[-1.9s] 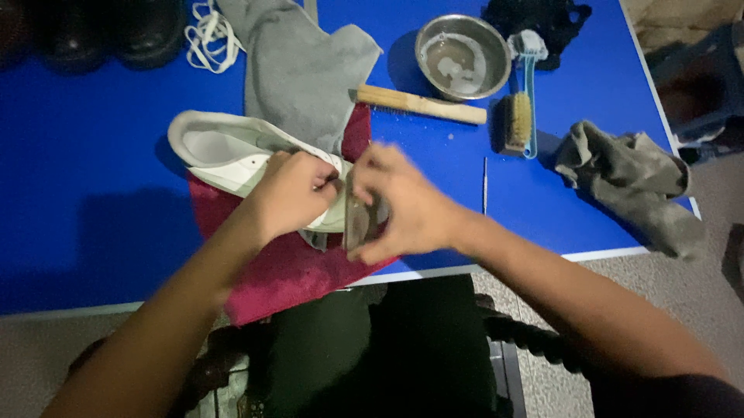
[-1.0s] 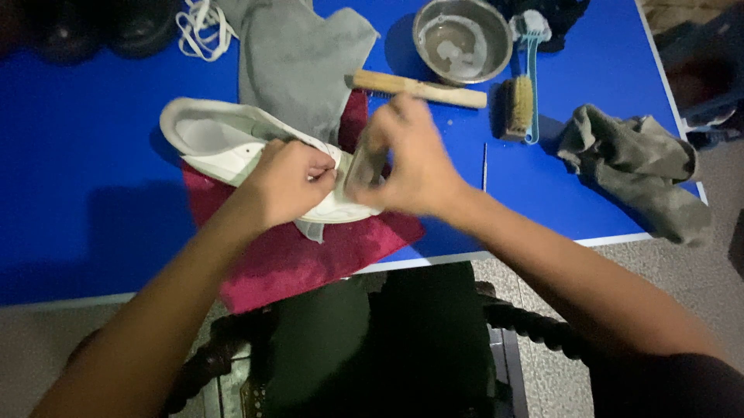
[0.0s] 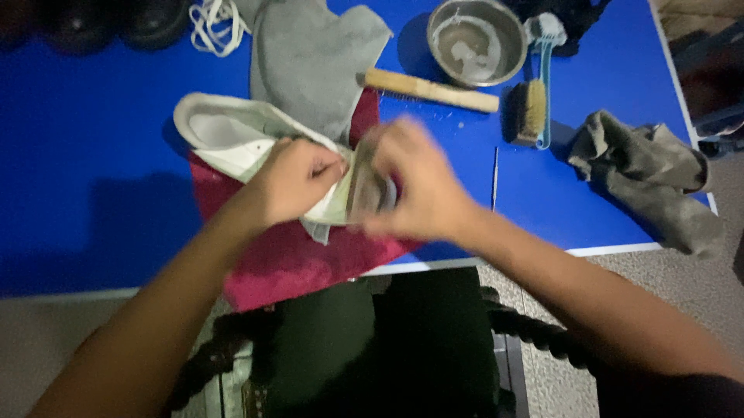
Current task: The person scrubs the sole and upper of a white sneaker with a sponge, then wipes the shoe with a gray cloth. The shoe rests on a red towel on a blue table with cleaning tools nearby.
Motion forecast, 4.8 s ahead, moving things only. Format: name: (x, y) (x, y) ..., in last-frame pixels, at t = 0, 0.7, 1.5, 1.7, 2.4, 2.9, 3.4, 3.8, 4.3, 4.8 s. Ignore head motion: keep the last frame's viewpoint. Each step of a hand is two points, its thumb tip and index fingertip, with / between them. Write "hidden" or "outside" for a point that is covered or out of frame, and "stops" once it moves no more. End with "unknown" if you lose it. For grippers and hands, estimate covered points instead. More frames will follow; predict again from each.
white sneaker: (279, 158) (285, 159) (287, 160) (286, 162) (281, 158) (288, 162) stops
yellow-bristled block scrub brush: (366, 183) (367, 177) (377, 175) (372, 175) (365, 198) (367, 196) (375, 181) (362, 227) (364, 218) (394, 200)
left hand: (339, 164)/(333, 184) (342, 169)/(324, 188) (343, 179)/(335, 193) stops
right hand: (362, 208)/(390, 163) (370, 203)/(394, 157) (376, 202)/(400, 153) (374, 199)/(399, 150) (348, 225)/(380, 176) (357, 227)/(380, 180) (363, 219)/(393, 180) (356, 256)/(382, 210) (360, 246)/(383, 208) (383, 238)/(412, 196)

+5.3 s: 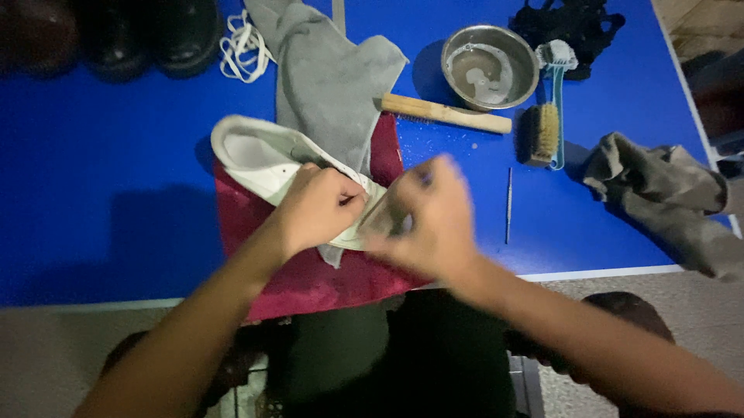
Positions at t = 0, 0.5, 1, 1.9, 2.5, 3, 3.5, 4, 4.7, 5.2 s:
yellow-bristled block scrub brush: (385, 211) (392, 208) (390, 206) (400, 226) (378, 228) (420, 177) (386, 191) (374, 223) (377, 206) (378, 216)
left hand: (360, 190)/(354, 207) (360, 188)/(356, 210) (363, 183)/(358, 207) (363, 190)/(354, 209) (365, 190)/(346, 213) (356, 189)/(351, 211) (359, 192)/(343, 212) (355, 193)/(334, 213) (352, 156)/(359, 191) (353, 158)/(355, 187)
right hand: (366, 245)/(402, 216) (364, 247)/(403, 217) (367, 245)/(407, 215) (400, 267)/(420, 226) (372, 249)/(392, 202) (414, 204)/(441, 178) (377, 222)/(402, 188) (362, 236)/(391, 203) (361, 231)/(397, 205) (374, 234)/(401, 200)

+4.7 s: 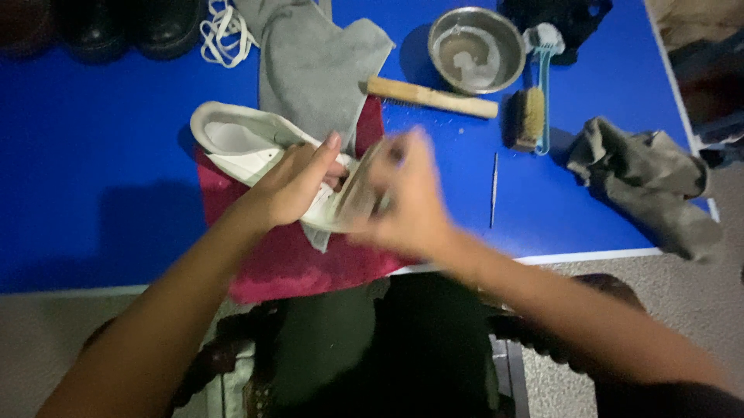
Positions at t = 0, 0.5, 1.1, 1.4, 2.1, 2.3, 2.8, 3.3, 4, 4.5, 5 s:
white sneaker: (286, 167) (288, 173) (291, 168) (292, 169) (292, 168) (287, 171) (267, 167) (255, 172) (239, 149) (245, 140) (258, 157)
yellow-bristled block scrub brush: (363, 188) (363, 199) (397, 169) (414, 167) stops
light gray cloth: (317, 69) (317, 69) (317, 69) (317, 69) (317, 69) (317, 69) (304, 48) outside (391, 247) (387, 236) (397, 225)
left hand: (337, 138)/(346, 176) (338, 141)/(342, 173) (336, 164)/(319, 190) (328, 161)/(330, 194) (340, 143)/(340, 184) (353, 158)/(332, 202) (334, 125)/(318, 198) (313, 116)/(301, 182) (246, 67)/(283, 133) (252, 62)/(288, 129) (300, 97)/(313, 157)
right hand: (347, 215)/(383, 189) (360, 218)/(387, 184) (397, 204)/(415, 166) (451, 172)/(459, 144) (560, 108)/(564, 85) (374, 83)/(361, 62) outside outside (461, 141)/(500, 87) (358, 211)/(355, 189) (461, 130)/(465, 120)

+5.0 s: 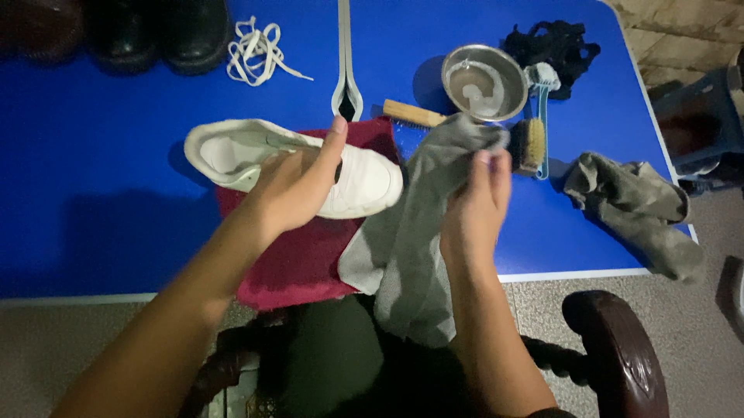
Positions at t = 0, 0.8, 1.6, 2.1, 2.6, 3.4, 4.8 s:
light gray cloth: (418, 238) (397, 254) (388, 249) (393, 251) (391, 253) (390, 256) (398, 254)
left hand: (344, 116)/(340, 171) (342, 123)/(342, 174) (353, 124)/(354, 186) (362, 128)/(356, 190) (364, 128)/(358, 183) (377, 139)/(352, 201) (358, 162)/(353, 189)
right hand: (480, 153)/(483, 144) (400, 156)/(385, 162) (391, 193)/(379, 197) (372, 195)/(364, 187) (374, 197)/(367, 193) (358, 201)/(366, 185) (401, 186)/(392, 191)

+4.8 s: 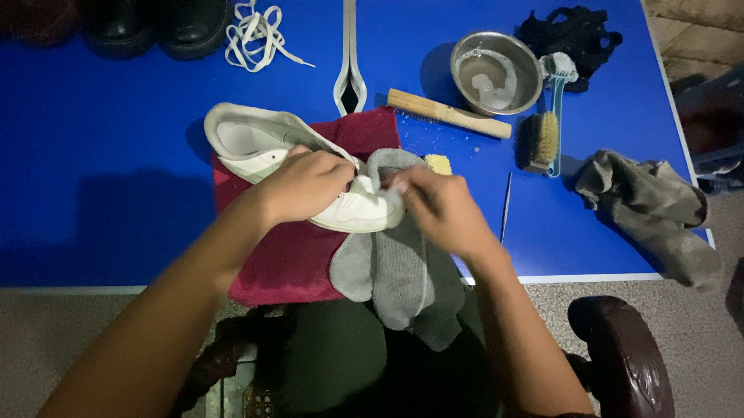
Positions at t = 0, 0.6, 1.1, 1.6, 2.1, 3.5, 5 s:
white sneaker: (302, 170) (302, 166) (298, 162) (307, 147) (308, 148) (304, 159) (272, 155)
light gray cloth: (398, 255) (400, 255) (389, 250) (402, 251) (391, 241) (432, 232) (415, 256)
left hand: (358, 158)/(353, 185) (357, 164)/(343, 178) (345, 152)/(339, 169) (342, 116)/(345, 135) (346, 124)/(354, 148) (348, 111)/(347, 154) (352, 166)/(314, 178)
right hand: (402, 183)/(393, 189) (450, 199)/(437, 201) (417, 248)/(403, 242) (459, 216)/(449, 204) (456, 188)/(447, 183) (538, 179)/(509, 158) (502, 222)/(464, 219)

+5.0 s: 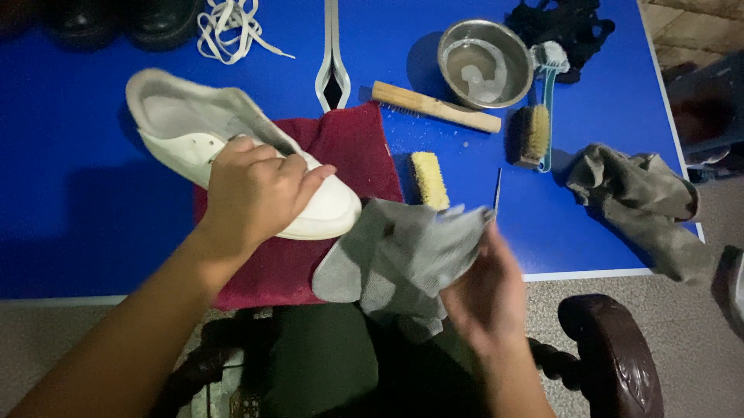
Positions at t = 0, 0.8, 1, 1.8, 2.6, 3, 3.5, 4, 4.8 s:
white sneaker: (242, 157) (260, 129) (292, 125) (280, 141) (274, 146) (274, 146) (280, 142) (277, 146) (273, 156)
light gray cloth: (401, 258) (378, 262) (378, 262) (386, 246) (498, 261) (520, 263) (455, 220) (474, 209) (437, 253)
red towel: (296, 226) (296, 208) (316, 199) (329, 201) stops
left hand: (331, 166)/(291, 179) (335, 132)/(310, 139) (368, 130)/(341, 139) (351, 147)/(317, 156) (433, 281)/(446, 278) (415, 227)/(419, 199) (343, 163)/(311, 164) (342, 170)/(316, 177) (331, 168)/(321, 179)
right hand: (489, 224)/(450, 220) (360, 105)/(370, 108) (370, 121)/(388, 120) (381, 293)/(359, 261) (590, 246)/(554, 185) (634, 188)/(624, 178) (493, 82)/(495, 79) (515, 43)/(506, 44) (373, 171)/(358, 155)

